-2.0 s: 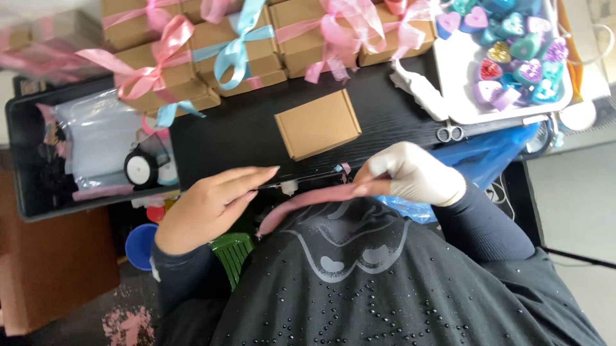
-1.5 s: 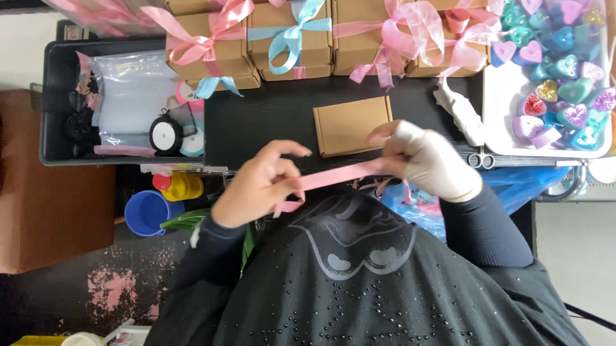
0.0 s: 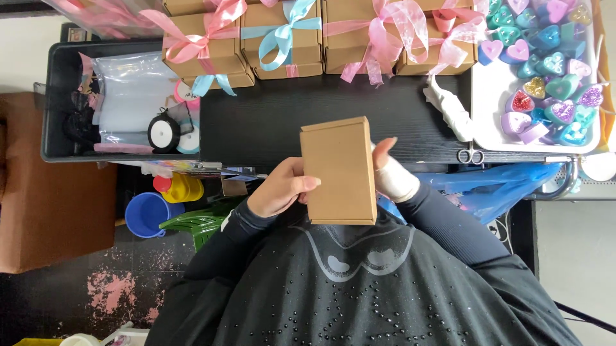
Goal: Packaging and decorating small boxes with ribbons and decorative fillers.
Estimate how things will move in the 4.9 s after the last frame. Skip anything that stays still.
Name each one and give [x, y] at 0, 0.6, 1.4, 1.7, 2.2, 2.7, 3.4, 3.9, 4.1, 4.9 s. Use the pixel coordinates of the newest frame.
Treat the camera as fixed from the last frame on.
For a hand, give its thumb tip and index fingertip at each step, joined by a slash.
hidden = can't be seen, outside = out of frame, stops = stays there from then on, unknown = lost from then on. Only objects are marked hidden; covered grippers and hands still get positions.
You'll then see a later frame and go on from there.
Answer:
small brown cardboard box: [339, 171] [337, 134] [341, 113] [352, 127] [350, 133] [344, 134] [344, 132] [342, 132] [338, 128] [338, 135]
pink satin ribbon: hidden [394, 175] [348, 135] [400, 115] [376, 124] [390, 125] [393, 133] [404, 135] [366, 144] [342, 151]
left hand: [314, 181]/[319, 186] [324, 142]/[323, 132] [357, 143]/[350, 69] [364, 125]/[361, 65] [357, 176]/[363, 89] [338, 181]/[370, 128] [342, 178]/[370, 135] [344, 178]/[369, 131] [357, 173]/[366, 131] [354, 139]/[353, 98]
right hand: [388, 141]/[337, 129] [367, 131]/[363, 96] [338, 170]/[347, 113] [369, 122]/[360, 113] [393, 101]/[377, 98] [404, 111]/[393, 99] [422, 138]/[422, 125] [473, 131]/[461, 109] [363, 154]/[356, 140] [364, 123]/[364, 100]

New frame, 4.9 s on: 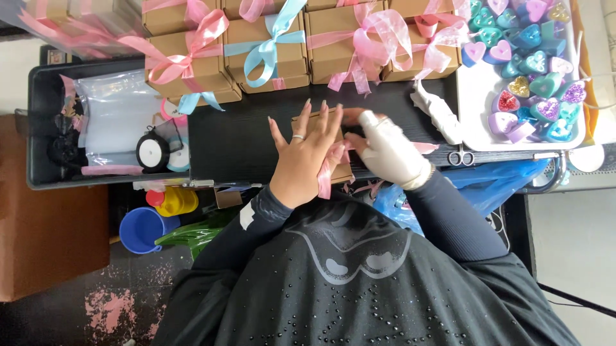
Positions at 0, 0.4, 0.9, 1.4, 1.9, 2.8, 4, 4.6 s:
small brown cardboard box: [325, 149] [344, 154] [351, 144] [358, 143] [356, 149] [384, 165] [338, 157] [339, 153]
pink satin ribbon: [332, 161] [338, 156] [351, 157] [357, 159] [359, 165] [400, 179] [353, 172] [346, 174]
left hand: [343, 149]/[340, 109] [341, 150]/[337, 111] [333, 146]/[341, 123] [338, 146]/[344, 124] [338, 147]/[342, 128] [298, 187]/[309, 188] [281, 144]/[325, 156] [297, 142]/[321, 137]
right hand: [352, 133]/[350, 110] [356, 137]/[349, 124] [372, 145]/[382, 138] [375, 161]/[373, 171] [376, 173]/[379, 183] [430, 176]/[427, 189] [398, 172]/[392, 176] [380, 183]/[380, 180]

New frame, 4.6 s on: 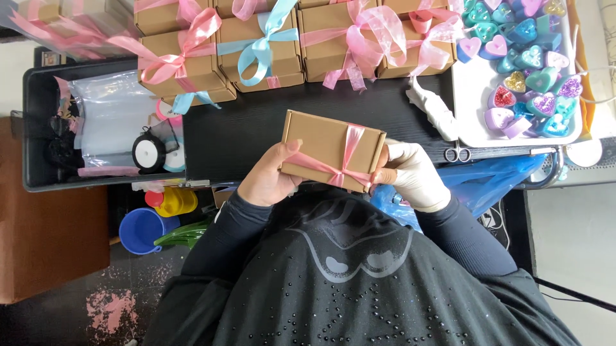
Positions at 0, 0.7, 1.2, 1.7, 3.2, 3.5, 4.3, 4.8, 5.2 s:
small brown cardboard box: [332, 151] [328, 142] [334, 142] [334, 146] [336, 141] [338, 140] [344, 143] [346, 136] [349, 136]
pink satin ribbon: [340, 171] [340, 158] [344, 155] [346, 157] [346, 152] [348, 150] [357, 153] [357, 141] [359, 152]
left hand: [290, 140]/[315, 136] [295, 140]/[317, 135] [319, 144]/[304, 128] [323, 148]/[294, 105] [340, 157]/[335, 148] [346, 161]/[345, 153] [349, 157]/[352, 137] [351, 146]/[352, 128] [356, 148]/[358, 127]
right hand: [373, 179]/[374, 176] [366, 157]/[386, 166] [372, 153]/[387, 162] [370, 145]/[371, 150] [369, 147]/[376, 155] [375, 153]/[379, 157] [354, 194]/[363, 175] [349, 175]/[361, 159] [356, 173]/[375, 175]

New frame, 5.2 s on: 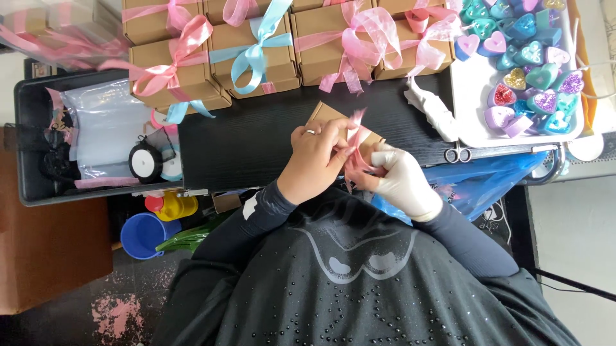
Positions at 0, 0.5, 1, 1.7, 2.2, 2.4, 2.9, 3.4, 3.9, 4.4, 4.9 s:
small brown cardboard box: [344, 136] [349, 146] [354, 150] [350, 156] [351, 156] [353, 153] [353, 155] [350, 154] [350, 156] [352, 157] [357, 157]
pink satin ribbon: [354, 152] [351, 171] [348, 165] [340, 170] [332, 162] [332, 161] [329, 163] [327, 164] [328, 165] [336, 161] [344, 162]
left hand: [351, 149]/[352, 127] [353, 161]/[370, 144] [345, 159]/[338, 129] [320, 181]/[307, 185] [314, 164]/[297, 173] [312, 169]/[318, 187] [308, 180]/[331, 192] [284, 165]/[307, 199] [289, 169]/[294, 180] [318, 163]/[329, 155] [339, 171]/[349, 156]
right hand: [352, 174]/[371, 176] [377, 170]/[373, 177] [359, 158]/[384, 161] [364, 156]/[389, 172] [359, 188]/[357, 181] [359, 188]/[351, 179] [357, 184]/[361, 180] [357, 181]/[360, 178] [354, 177]/[355, 177] [356, 175]/[356, 177] [366, 181]/[362, 174]

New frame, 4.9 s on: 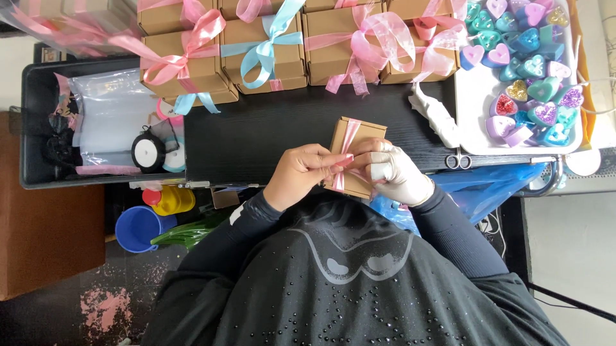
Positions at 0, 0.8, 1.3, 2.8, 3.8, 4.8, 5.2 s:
pink satin ribbon: [343, 162] [351, 169] [354, 172] [358, 171] [351, 180] [351, 173] [352, 168]
left hand: [337, 171]/[347, 156] [341, 175]/[344, 176] [341, 178]/[348, 164] [348, 184]/[352, 140] [347, 172]/[352, 171] [342, 180]/[340, 144] [312, 166]/[306, 146]
right hand: [363, 182]/[360, 175] [375, 155]/[395, 164] [381, 165]/[377, 174] [357, 160]/[356, 141] [355, 169]/[379, 160] [358, 175]/[361, 167] [384, 166]/[389, 163]

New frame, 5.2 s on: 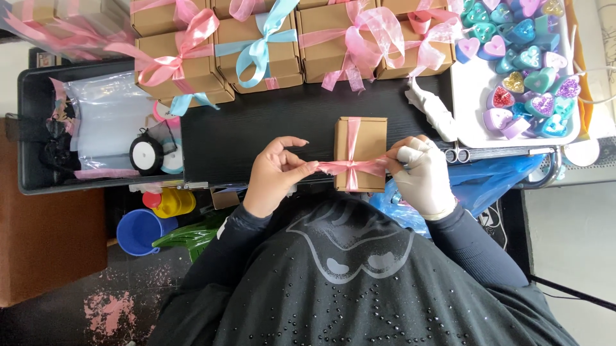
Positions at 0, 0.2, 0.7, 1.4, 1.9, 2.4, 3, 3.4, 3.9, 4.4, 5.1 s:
small brown cardboard box: [361, 154] [366, 154] [373, 156] [360, 155] [415, 43] [398, 34] [404, 38] stops
pink satin ribbon: [351, 166] [357, 168] [367, 171] [347, 165] [411, 51] [416, 39] [420, 45] stops
flat unfolded cardboard box blank: hidden hidden hidden hidden hidden hidden hidden hidden hidden [337, 177] [376, 196]
left hand: [312, 165]/[305, 145] [315, 166]/[309, 147] [328, 177]/[322, 164] [302, 166]/[298, 155] [297, 169]/[295, 158] [295, 170]/[295, 162] [273, 193]/[272, 191] [283, 141]/[288, 137] [274, 156]/[279, 150] [332, 192]/[338, 194] [388, 226]/[402, 225]
right hand: [384, 163]/[389, 160] [393, 165]/[395, 163] [400, 162]/[402, 160] [354, 184]/[343, 124] [418, 77]/[414, 10] [415, 68]/[418, 7] [355, 199]/[356, 183] [360, 232]/[358, 218] [379, 226]/[377, 214] [344, 211]/[345, 175] [398, 217]/[388, 195]

